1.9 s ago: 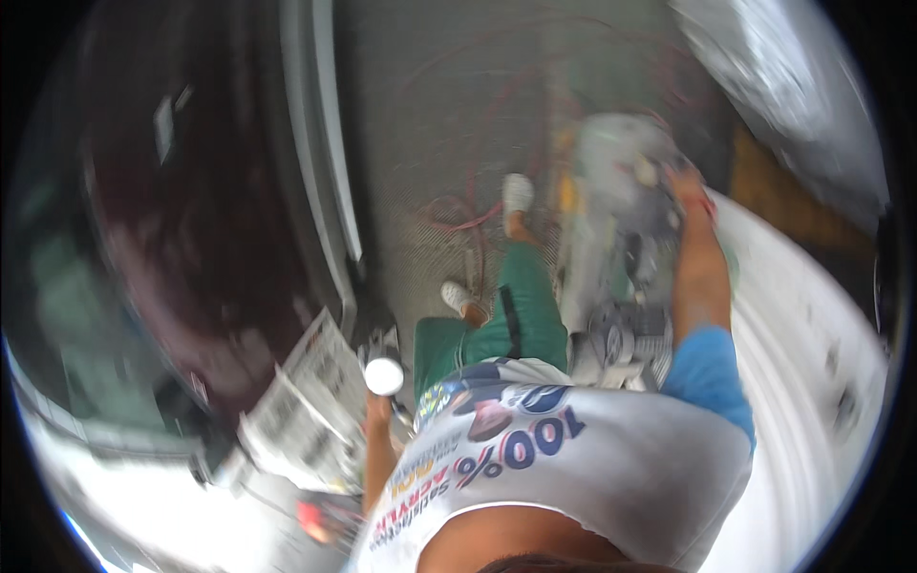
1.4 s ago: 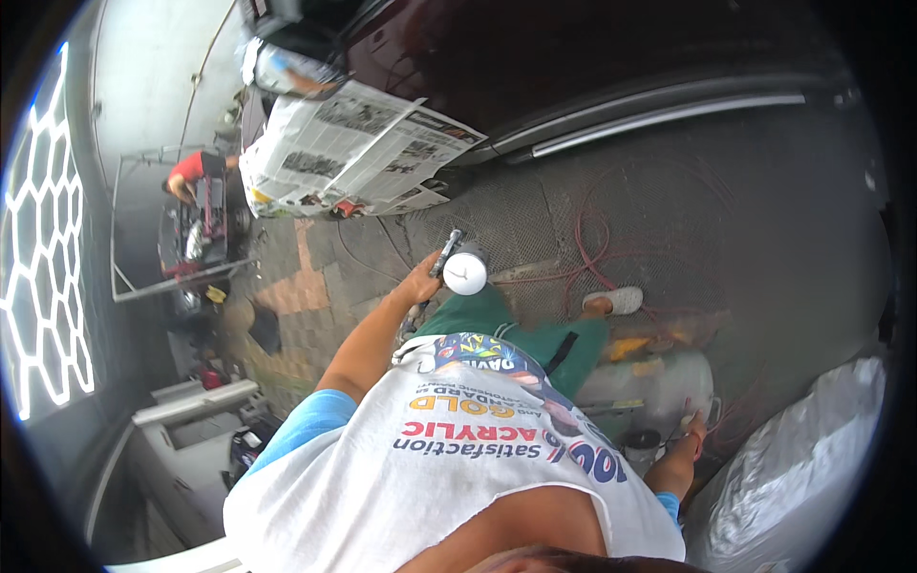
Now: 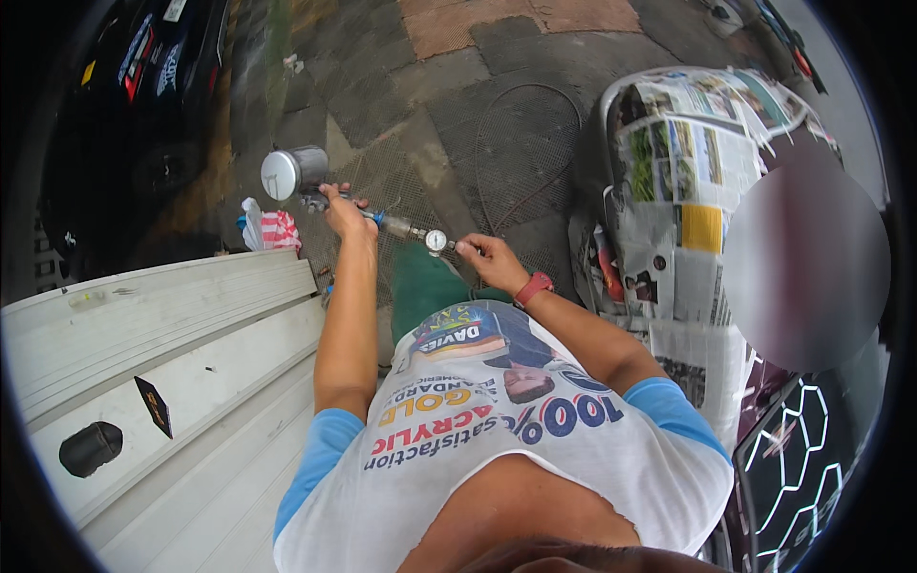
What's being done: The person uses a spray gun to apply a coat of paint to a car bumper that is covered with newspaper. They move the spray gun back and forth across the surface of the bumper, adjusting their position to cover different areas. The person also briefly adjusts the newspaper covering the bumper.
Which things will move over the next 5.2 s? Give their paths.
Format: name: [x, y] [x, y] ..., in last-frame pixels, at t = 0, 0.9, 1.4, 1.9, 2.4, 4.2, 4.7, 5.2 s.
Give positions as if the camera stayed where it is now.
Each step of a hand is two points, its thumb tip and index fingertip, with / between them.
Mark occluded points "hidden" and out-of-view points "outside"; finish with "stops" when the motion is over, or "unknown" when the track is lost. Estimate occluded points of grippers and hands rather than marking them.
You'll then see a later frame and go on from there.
spray gun with white-lidded metal cup: [304, 182] [185, 117] [256, 136] [260, 77] outside outside outside outside
red air hose: [530, 193] [447, 129] [421, 44] outside stops
left hand: [319, 185]/[336, 184] [197, 112]/[209, 112] [251, 135]/[253, 146] [266, 72]/[266, 82] outside/[265, 4] outside outside outside
right hand: [458, 247]/[458, 249] [333, 72]/[344, 72] outside outside unknown

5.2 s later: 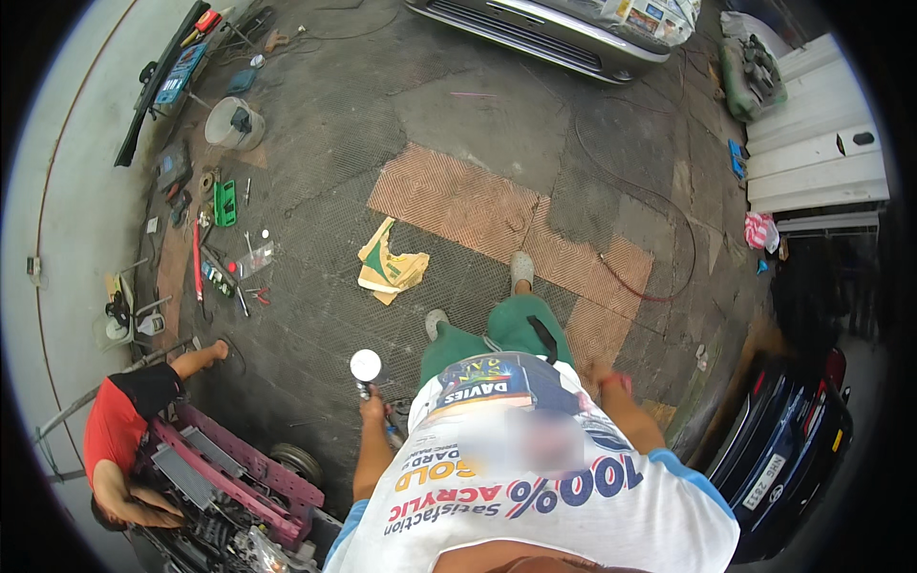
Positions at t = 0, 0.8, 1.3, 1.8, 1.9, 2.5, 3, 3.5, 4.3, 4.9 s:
spray gun with white-lidded metal cup: [365, 372] [410, 320] [493, 340] [588, 317] [615, 300] [671, 259] [698, 247] [701, 194] [729, 181] [743, 200]
left hand: [372, 386]/[378, 397] [407, 336]/[400, 338] [493, 358]/[471, 350] [587, 322]/[569, 320] [610, 311]/[593, 305] [674, 269]/[662, 270] [704, 259]/[694, 273] [707, 202]/[694, 208] [739, 185]/[735, 199] [749, 194]/[747, 204]
right hand: [576, 353]/[587, 348] [562, 426]/[568, 420] [563, 484]/[560, 485] [598, 466]/[594, 466] [620, 459]/[616, 459] [697, 385]/[692, 391] [779, 278]/[776, 281] [765, 238]/[762, 243] [753, 121]/[751, 123] [738, 96]/[731, 93]

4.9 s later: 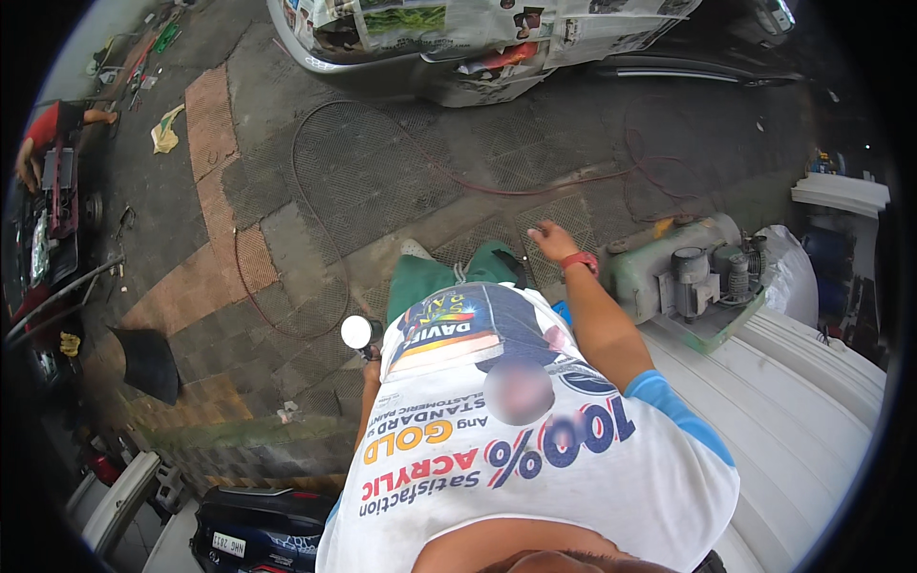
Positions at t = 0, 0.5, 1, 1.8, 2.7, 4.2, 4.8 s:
spray gun with white-lidded metal cup: [358, 337] [346, 339] [467, 398] [505, 365] [513, 369] [512, 360] [513, 361]
newspaper sheet with red advert: [494, 72] [494, 72] [492, 75] [500, 73] [501, 73] [565, 98] [586, 100]
left hand: [375, 343]/[379, 353] [359, 346]/[359, 349] [483, 392]/[484, 393] [509, 365]/[507, 367] [517, 371]/[512, 373] [513, 362]/[504, 366] [515, 365]/[503, 368]
right hand: [529, 231]/[540, 223] [535, 174]/[538, 177] [511, 63]/[509, 67] [507, 55]/[504, 57] [489, 55]/[492, 56] [597, 93]/[604, 95] [621, 150]/[627, 155]

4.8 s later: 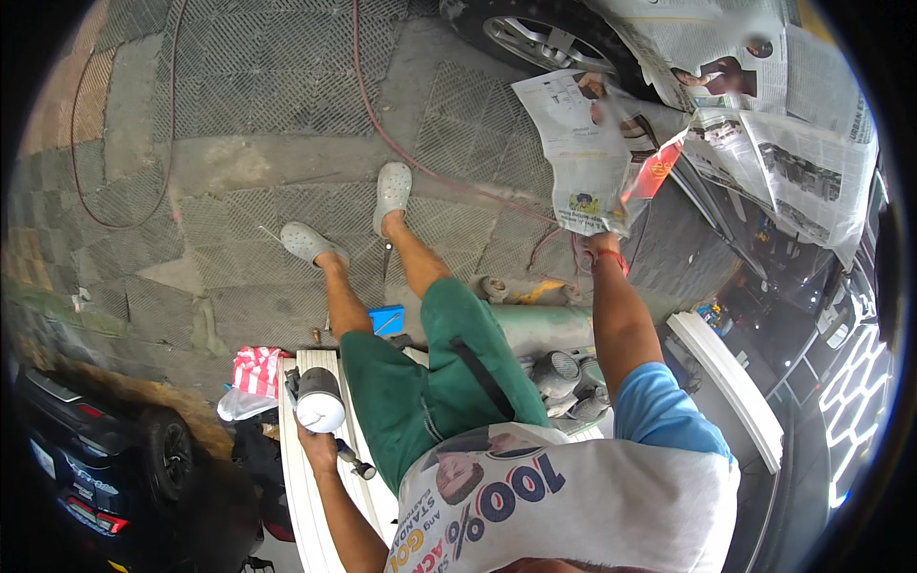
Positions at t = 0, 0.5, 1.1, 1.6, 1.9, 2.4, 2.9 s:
newspaper sheet with red advert: [599, 150] [606, 133] [541, 114] [502, 100] stops
left hand: [319, 415]/[304, 404] [308, 411]/[294, 399] [320, 411]/[300, 398] [318, 411]/[302, 397] [317, 412]/[299, 400] [320, 408]/[300, 395] [313, 401]/[295, 387]
right hand: [585, 231]/[586, 240] [594, 32]/[599, 25] [615, 37]/[607, 32] [634, 40]/[632, 34] [651, 35]/[648, 29] [677, 26]/[675, 20] [671, 33]/[674, 29]

